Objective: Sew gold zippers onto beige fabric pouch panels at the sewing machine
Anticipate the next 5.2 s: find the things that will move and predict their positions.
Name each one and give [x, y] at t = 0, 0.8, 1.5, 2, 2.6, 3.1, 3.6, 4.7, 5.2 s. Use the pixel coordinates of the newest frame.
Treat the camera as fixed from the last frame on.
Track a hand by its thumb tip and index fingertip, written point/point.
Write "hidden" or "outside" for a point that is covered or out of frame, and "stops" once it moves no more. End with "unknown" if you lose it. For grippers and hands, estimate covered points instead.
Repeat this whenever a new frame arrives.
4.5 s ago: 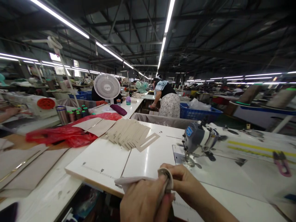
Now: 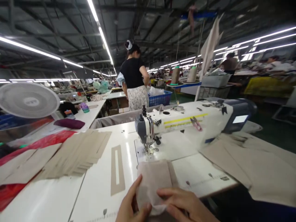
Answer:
beige fabric pouch with gold zipper: [155, 182] [156, 210] [168, 190] [173, 177] [170, 171] [170, 171] [170, 172] [176, 171] [175, 170]
beige slotted zipper facing strip: [117, 169] [117, 169] [117, 169] [117, 169] [117, 169] [123, 184] [125, 195] [158, 191] [156, 185]
left hand: [150, 206]/[143, 177] [146, 198]/[149, 201] [139, 188]/[139, 176] [163, 206]/[150, 163] [164, 201]/[152, 162] outside/[130, 178] outside/[131, 189] [147, 174]/[153, 165] [148, 172]/[153, 160]

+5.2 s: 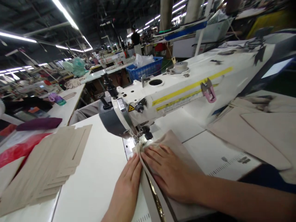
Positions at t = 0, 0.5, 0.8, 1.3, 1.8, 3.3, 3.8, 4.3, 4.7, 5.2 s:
beige fabric pouch with gold zipper: [175, 166] [176, 155] [176, 152] [175, 155] [175, 158] [171, 140] [173, 147] [172, 143] [172, 142] [175, 146]
beige slotted zipper facing strip: [152, 188] [144, 176] [144, 172] [145, 176] [151, 186] [145, 164] [152, 174] [152, 171] [153, 171] [155, 174]
right hand: [152, 174]/[140, 156] [149, 170]/[140, 154] [149, 169]/[141, 154] [151, 174]/[144, 152] [155, 179]/[141, 160] [148, 153]/[144, 137] [149, 159]/[141, 144] [153, 160]/[142, 145] [153, 161]/[143, 147] [151, 161]/[143, 145]

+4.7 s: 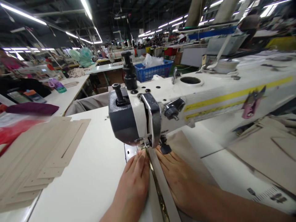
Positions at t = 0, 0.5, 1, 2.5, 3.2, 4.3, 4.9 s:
beige fabric pouch with gold zipper: [187, 157] [189, 164] [187, 161] [179, 145] [178, 150] [176, 147] [175, 144]
beige slotted zipper facing strip: [160, 191] [162, 195] [160, 193] [152, 167] [148, 160] [146, 153] [143, 150]
left hand: [144, 170]/[150, 157] [144, 169]/[150, 158] [147, 167]/[152, 156] [141, 164]/[150, 156] [136, 166]/[146, 159] [138, 165]/[143, 159] [150, 180]/[157, 169]
right hand: [159, 177]/[149, 156] [157, 177]/[148, 155] [157, 173]/[148, 154] [151, 154]/[146, 143] [154, 180]/[147, 174] [150, 160]/[149, 160] [152, 150]/[148, 153]

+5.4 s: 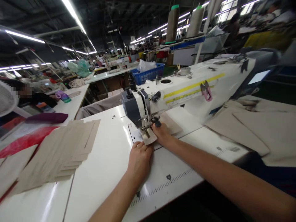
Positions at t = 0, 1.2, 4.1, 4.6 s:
beige fabric pouch with gold zipper: [169, 127] [165, 123] [170, 148] [177, 145]
beige slotted zipper facing strip: [148, 134] [149, 136] [166, 136] [163, 130]
left hand: [151, 149]/[155, 149] [146, 139]/[149, 137] [162, 159]/[159, 154] [180, 166]/[184, 152]
right hand: [150, 128]/[150, 131] [154, 138]/[152, 139] [157, 108]/[158, 108] unknown

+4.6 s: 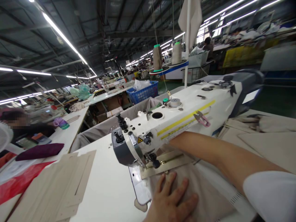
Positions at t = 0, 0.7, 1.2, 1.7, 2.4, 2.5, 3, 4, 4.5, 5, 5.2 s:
beige fabric pouch with gold zipper: [185, 184] [183, 194] [180, 195] [180, 196] [178, 196] [180, 196] [179, 196] [178, 194] [176, 193] [169, 207] outside
beige slotted zipper facing strip: [166, 163] [167, 157] [168, 157] [169, 156] [169, 156] [169, 156] [169, 155] [169, 152] [167, 152] [161, 181] [174, 194]
left hand: [196, 221]/[197, 197] [144, 179]/[148, 175] [144, 177]/[149, 175] [145, 176]/[149, 176] [147, 179]/[151, 173] [147, 179]/[150, 173] [147, 177]/[149, 173] [146, 172]/[148, 173] [145, 171]/[146, 174] [142, 192]/[149, 191] [146, 187]/[152, 178]

